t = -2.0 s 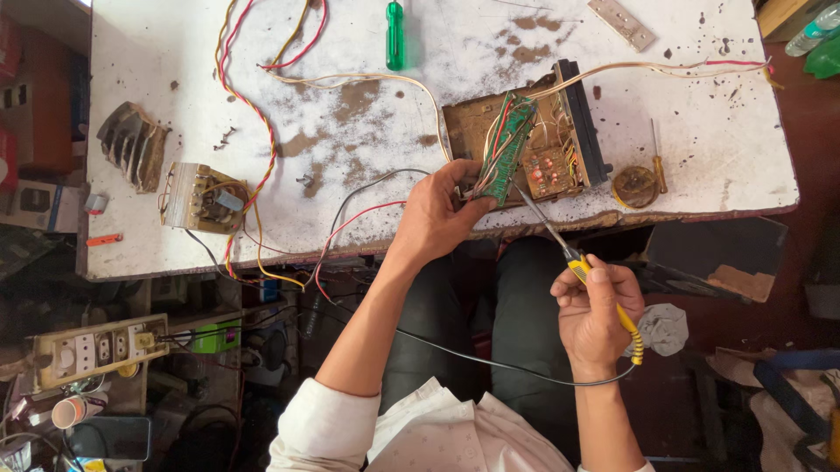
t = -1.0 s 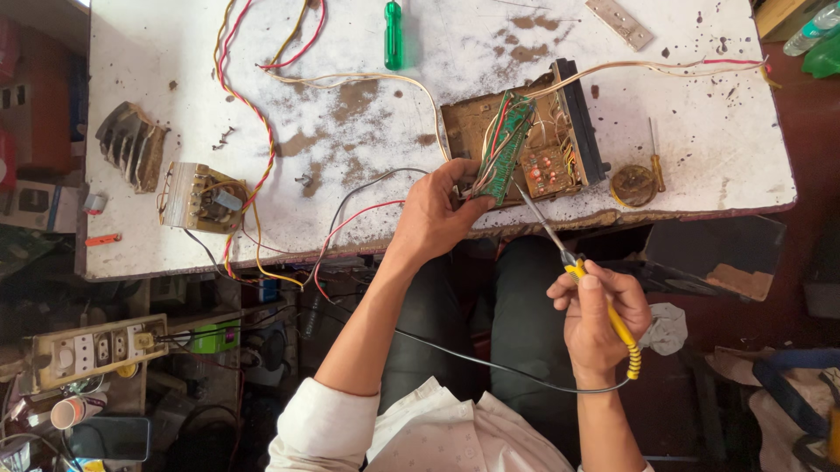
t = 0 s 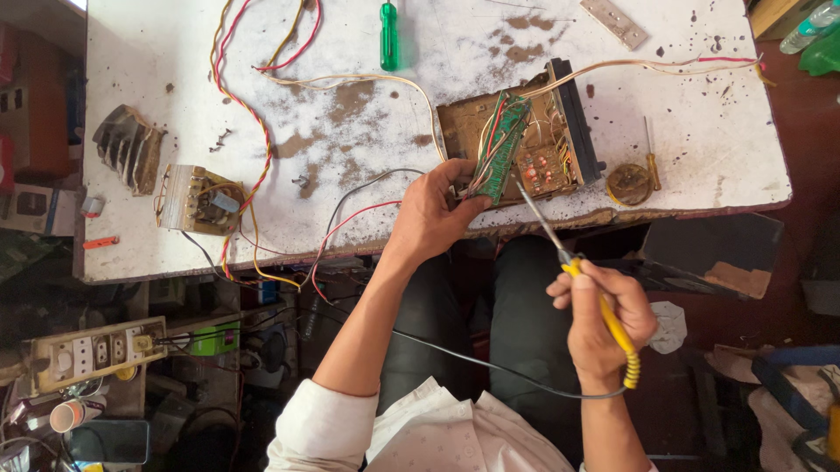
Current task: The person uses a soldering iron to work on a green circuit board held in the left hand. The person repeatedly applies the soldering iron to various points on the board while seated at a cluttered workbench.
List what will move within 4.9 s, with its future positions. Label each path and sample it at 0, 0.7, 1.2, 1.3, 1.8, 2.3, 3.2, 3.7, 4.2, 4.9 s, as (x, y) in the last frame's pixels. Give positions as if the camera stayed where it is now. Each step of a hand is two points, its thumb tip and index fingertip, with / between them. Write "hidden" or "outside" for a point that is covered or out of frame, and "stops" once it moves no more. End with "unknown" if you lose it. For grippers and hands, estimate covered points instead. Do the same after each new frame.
yellow-handled soldering iron: (572, 267) (597, 267) (582, 264) (581, 264) (576, 268) (707, 265) (577, 279) (570, 283) (601, 292) (720, 294)
right hand: (585, 279)/(586, 270) (619, 272)/(613, 267) (602, 265)/(595, 263) (602, 265)/(595, 262) (587, 276)/(589, 269) (735, 274)/(710, 274) (596, 280)/(587, 275) (589, 284)/(579, 280) (622, 296)/(618, 288) (745, 300)/(736, 290)

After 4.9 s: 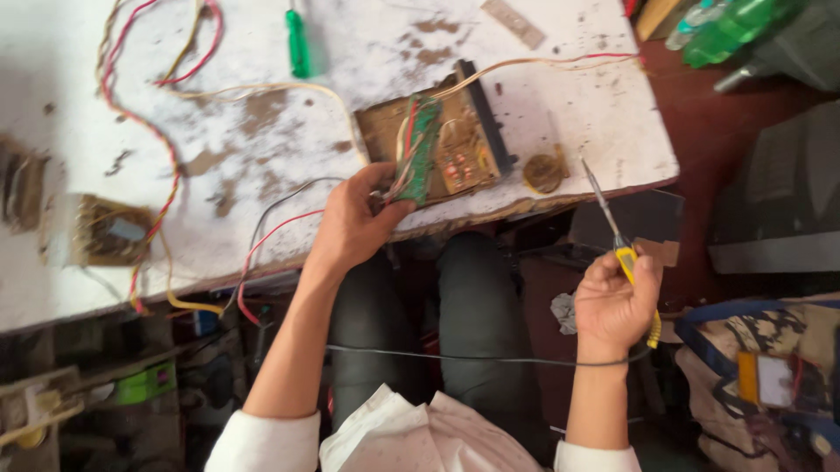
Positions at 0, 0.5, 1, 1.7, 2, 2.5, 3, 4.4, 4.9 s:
yellow-handled soldering iron: (626, 257) (508, 262) (501, 265) (503, 264) (503, 265) (495, 267) (623, 220) (505, 261) (496, 268)
right hand: (646, 259)/(638, 252) (524, 262)/(519, 259) (518, 263)/(511, 261) (520, 262)/(513, 262) (520, 264)/(512, 262) (504, 275)/(504, 265) (646, 222)/(628, 220) (521, 259)/(514, 259) (512, 269)/(506, 265)

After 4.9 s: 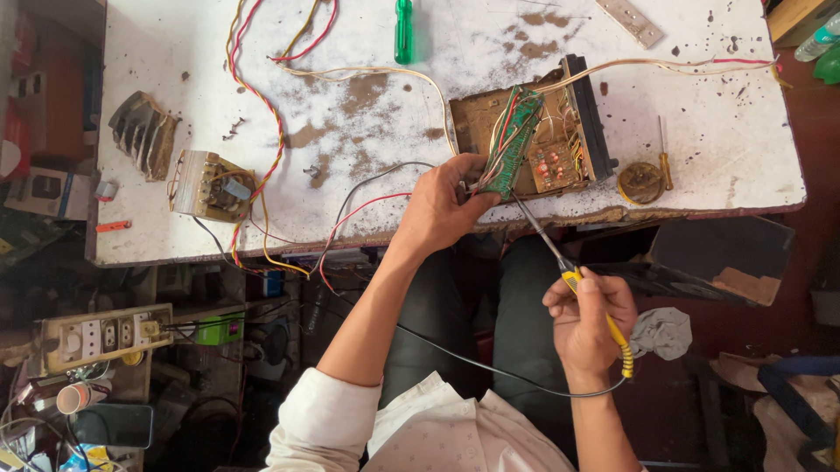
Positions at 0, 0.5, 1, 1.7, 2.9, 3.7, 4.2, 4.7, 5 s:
yellow-handled soldering iron: (574, 279) (709, 273) (598, 275) (588, 271) (620, 282) (588, 268) (585, 268) (631, 281) (617, 277)
green circuit board: (512, 143) (511, 141) (515, 145) (516, 145) (515, 144) (515, 144) (516, 145) (515, 143) (530, 144)
right hand: (591, 283)/(584, 278) (739, 280)/(708, 280) (618, 280)/(611, 275) (604, 272)/(597, 271) (640, 288)/(635, 286) (607, 270)/(601, 268) (603, 270)/(596, 270) (650, 283)/(648, 290) (696, 241)/(676, 245)

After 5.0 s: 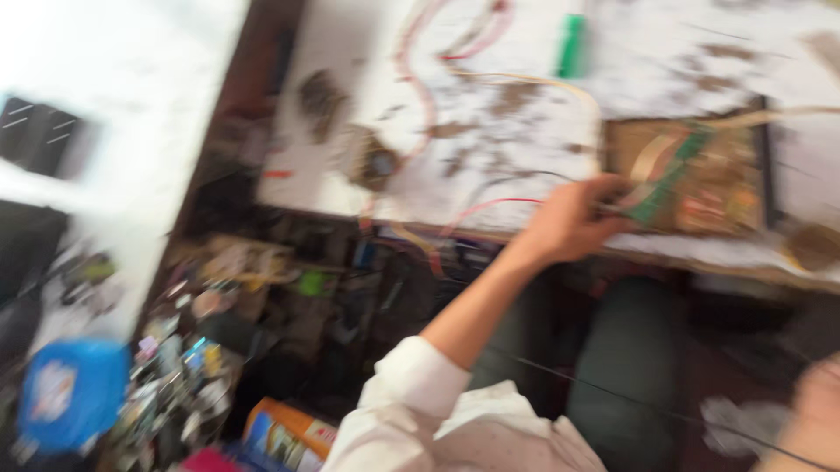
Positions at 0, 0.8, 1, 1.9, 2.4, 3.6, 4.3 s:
yellow-handled soldering iron: (740, 338) (699, 318) (696, 320) (688, 321) outside (689, 321) outside
green circuit board: (667, 176) (630, 163) (643, 167) (650, 172) stops
left hand: (629, 226)/(628, 187) (597, 219)/(594, 183) (610, 222)/(604, 186) (614, 227)/(610, 191) stops
right hand: outside/(821, 323) (719, 331)/(718, 322) (715, 330)/(714, 320) (700, 327)/(702, 319) outside (707, 330)/(702, 319) outside

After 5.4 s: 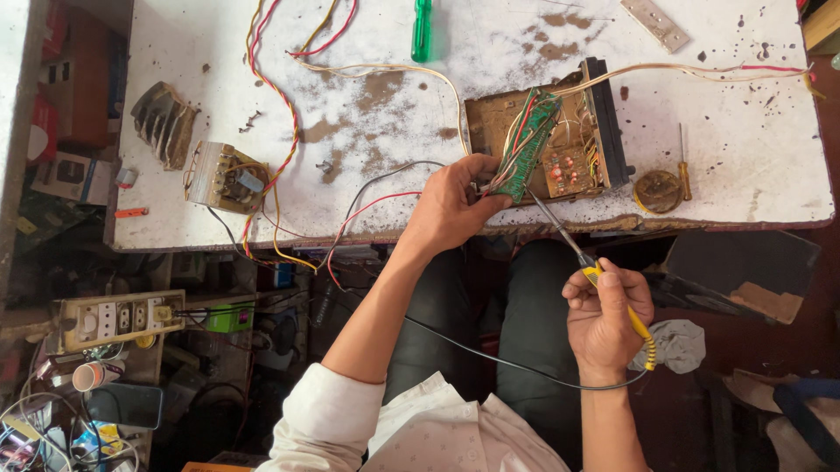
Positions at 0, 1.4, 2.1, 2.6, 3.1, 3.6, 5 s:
yellow-handled soldering iron: (593, 271) (579, 277) (747, 276) (608, 279) (595, 273) stops
right hand: (611, 277)/(604, 269) (585, 286)/(588, 275) (771, 285)/(765, 274) (629, 281)/(621, 276) (614, 274)/(605, 270) (595, 281)/(596, 271) (610, 274)/(604, 267)

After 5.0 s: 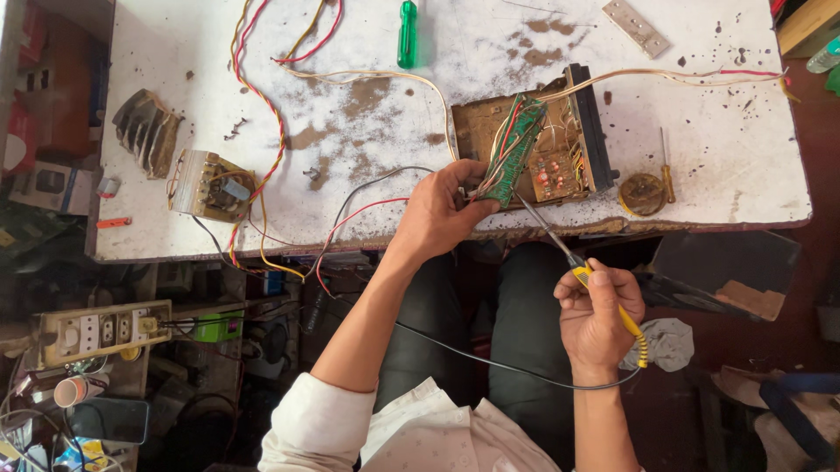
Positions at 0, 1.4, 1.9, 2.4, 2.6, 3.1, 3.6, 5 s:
yellow-handled soldering iron: (583, 273) (601, 274) (587, 270) (573, 275) (604, 285) (651, 279) (588, 270) (743, 280)
right hand: (600, 276)/(594, 268) (621, 279)/(617, 273) (603, 272)/(597, 266) (580, 282)/(583, 273) (619, 289)/(621, 287) (680, 282)/(673, 278) (605, 269)/(599, 266) (764, 281)/(760, 290)

